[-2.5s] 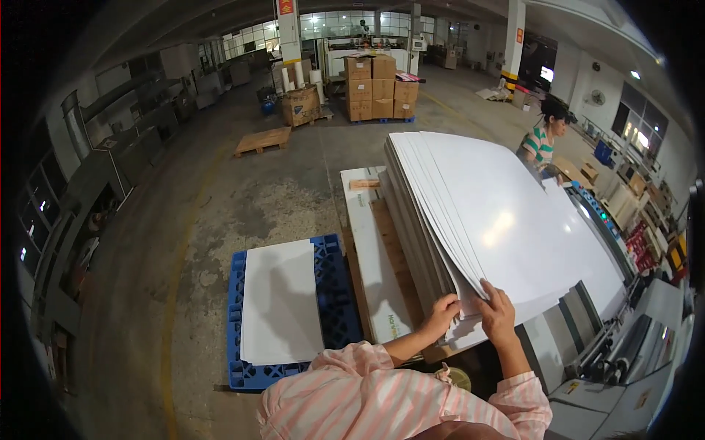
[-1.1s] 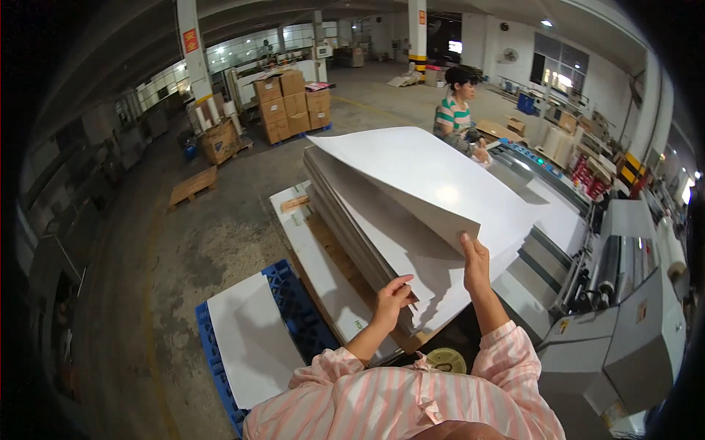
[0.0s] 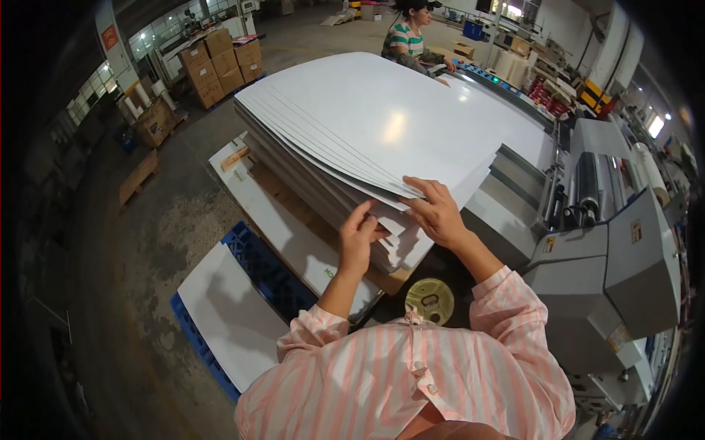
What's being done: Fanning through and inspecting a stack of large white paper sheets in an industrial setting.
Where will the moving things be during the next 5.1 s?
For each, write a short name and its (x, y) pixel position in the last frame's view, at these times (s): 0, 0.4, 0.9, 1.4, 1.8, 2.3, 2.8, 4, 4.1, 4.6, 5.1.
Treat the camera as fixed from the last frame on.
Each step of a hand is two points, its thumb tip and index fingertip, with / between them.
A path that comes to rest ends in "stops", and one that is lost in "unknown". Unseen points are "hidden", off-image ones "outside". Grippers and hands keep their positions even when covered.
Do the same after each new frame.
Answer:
bunch of large white paper sheets: (369, 123) (384, 125) (388, 98) (371, 130) (366, 124) (363, 124) (427, 100) (420, 127) (421, 129) (411, 126) (406, 104)
left hand: (373, 216)/(376, 203) (367, 211)/(341, 196) (375, 213)/(381, 219) (370, 209)/(378, 210) (371, 207)/(380, 208) (382, 216)/(387, 221) (386, 221)/(390, 221) (352, 219)/(341, 203) (350, 217)/(341, 201) (363, 209)/(362, 211) (366, 211)/(340, 201)
right hand: (408, 217)/(403, 204) (402, 208)/(398, 197) (425, 147)/(419, 158) (410, 208)/(390, 201) (393, 215)/(394, 203) (409, 202)/(407, 186) (430, 148)/(425, 135) (382, 219)/(379, 208) (379, 227)/(373, 213) (385, 232)/(389, 215) (415, 138)/(405, 149)

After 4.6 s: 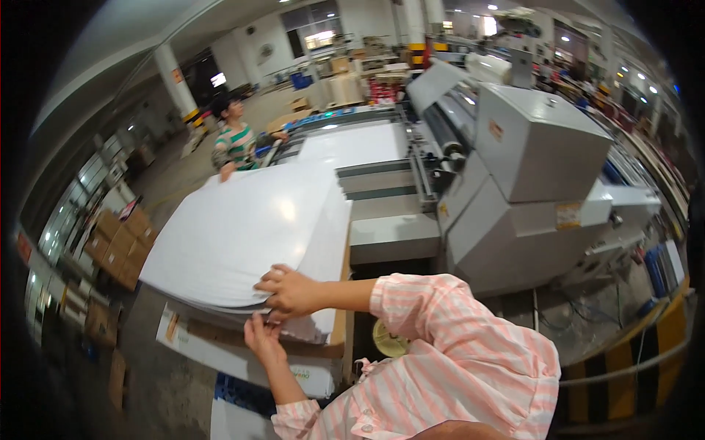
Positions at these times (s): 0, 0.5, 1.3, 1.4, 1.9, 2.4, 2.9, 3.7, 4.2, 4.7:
bunch of large white paper sheets: (242, 231) (236, 213) (218, 246) (207, 235) (215, 262) (226, 252) (224, 249) (246, 230) stops
left hand: (254, 314)/(257, 315) (259, 313)/(243, 316) (270, 310)/(272, 301) (272, 309)/(274, 303) (271, 311)/(281, 316) (271, 307)/(282, 315) (270, 308)/(280, 316) (265, 320)/(271, 319) (264, 323)/(266, 323) (260, 324)/(259, 325)
right hand: (277, 320)/(273, 306) (248, 239)/(249, 251) (264, 277)/(269, 278) (253, 237)/(257, 254) (286, 315)/(278, 309) (265, 290)/(265, 287) (261, 297)/(261, 293) (329, 272)/(324, 250) (521, 115)/(532, 109) (521, 115)/(525, 115)

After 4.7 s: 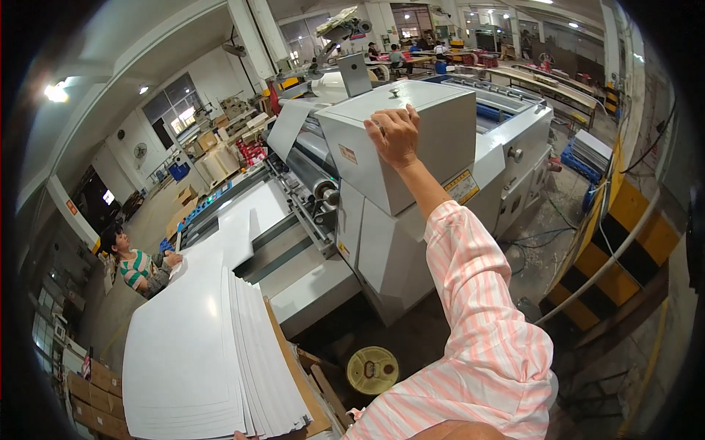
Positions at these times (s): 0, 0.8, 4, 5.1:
left hand: (237, 431)/(238, 431) (242, 430)/(244, 428) (225, 439)/(230, 439) (239, 434)/(234, 429)
right hand: (369, 123)/(376, 120) (375, 119)/(380, 117) (398, 158)/(389, 159) (403, 158)/(393, 171)

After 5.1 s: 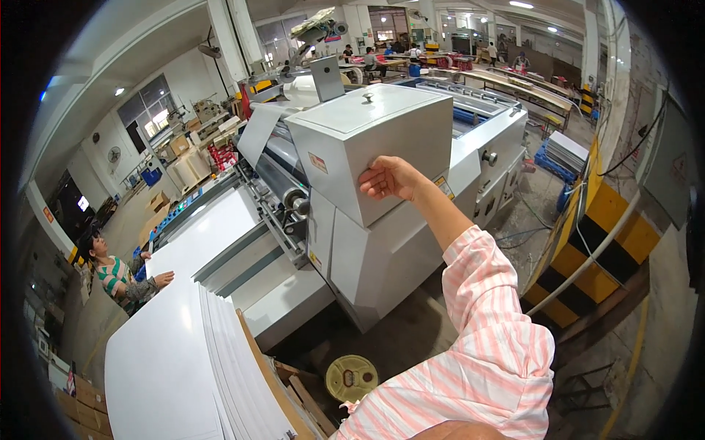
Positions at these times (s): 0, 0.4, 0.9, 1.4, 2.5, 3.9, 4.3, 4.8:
bunch of large white paper sheets: (160, 368) (160, 368) (160, 368) (160, 368) (160, 368) (152, 411) stops
right hand: (374, 165)/(364, 179) (374, 164)/(364, 179) (377, 156)/(368, 169) (375, 146)/(365, 161) (376, 146)/(364, 158) (215, 438)/(215, 430) (206, 431)/(202, 428) (212, 427)/(195, 425)

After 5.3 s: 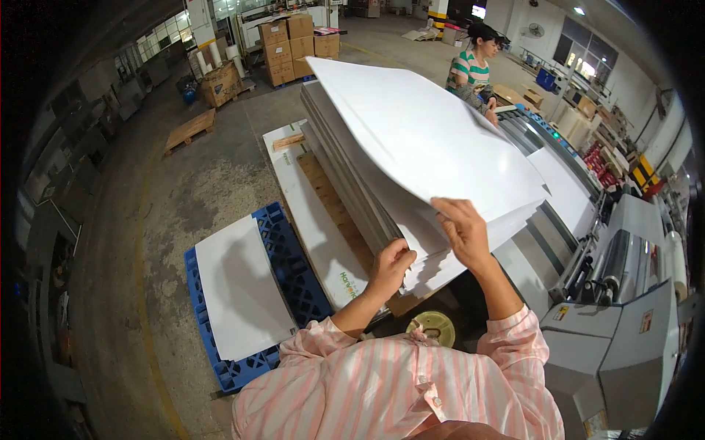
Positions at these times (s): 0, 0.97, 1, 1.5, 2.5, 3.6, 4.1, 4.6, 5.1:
bunch of large white paper sheets: (430, 137) (418, 150) (420, 149) (420, 149) (420, 150) (421, 152) (428, 142) (425, 148) (428, 152)
left hand: (416, 252)/(414, 256) (400, 239)/(398, 222) (401, 239)/(399, 223) (401, 234)/(396, 220) (409, 241)/(414, 244) (406, 230)/(403, 224) (411, 244)/(411, 234) (409, 253)/(408, 235) (411, 272)/(412, 250)
right hand: (444, 216)/(440, 200) (443, 239)/(430, 219) (443, 240)/(429, 219) (439, 245)/(430, 225) (437, 240)/(437, 230) (436, 248)/(430, 231) (455, 206)/(453, 197) (447, 220)/(443, 211) (438, 239)/(435, 226)

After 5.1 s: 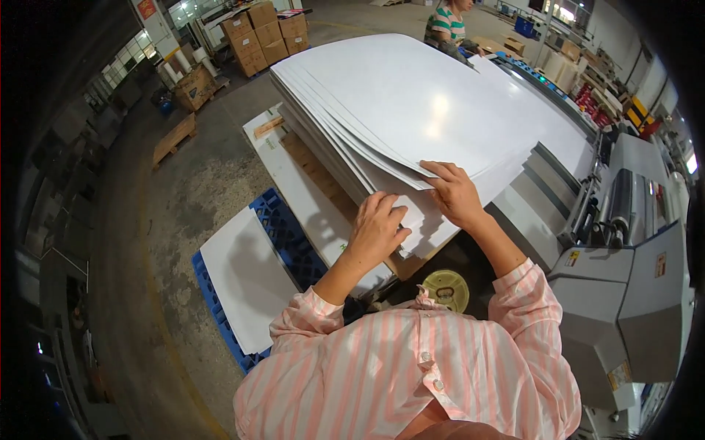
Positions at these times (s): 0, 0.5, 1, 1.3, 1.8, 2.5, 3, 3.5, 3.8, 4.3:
bunch of large white paper sheets: (402, 104) (399, 103) (396, 103) (401, 95) (403, 81) (392, 105) (391, 102) (395, 90) (393, 103) (390, 106)
left hand: (407, 231)/(404, 209) (398, 204)/(377, 180) (389, 191)/(383, 180) (390, 192)/(373, 179) (387, 194)/(401, 197) (393, 195)/(399, 191) (394, 195)/(398, 192) (395, 194)/(401, 199) (395, 193)/(402, 199) (394, 189)/(397, 205)
right hand: (430, 193)/(424, 180) (429, 191)/(413, 178) (409, 190)/(416, 190) (417, 177)/(423, 174) (459, 131)/(446, 138) (430, 198)/(414, 185) (413, 190)/(420, 187) (448, 146)/(440, 153) (423, 181)/(418, 171) (429, 200)/(414, 183)

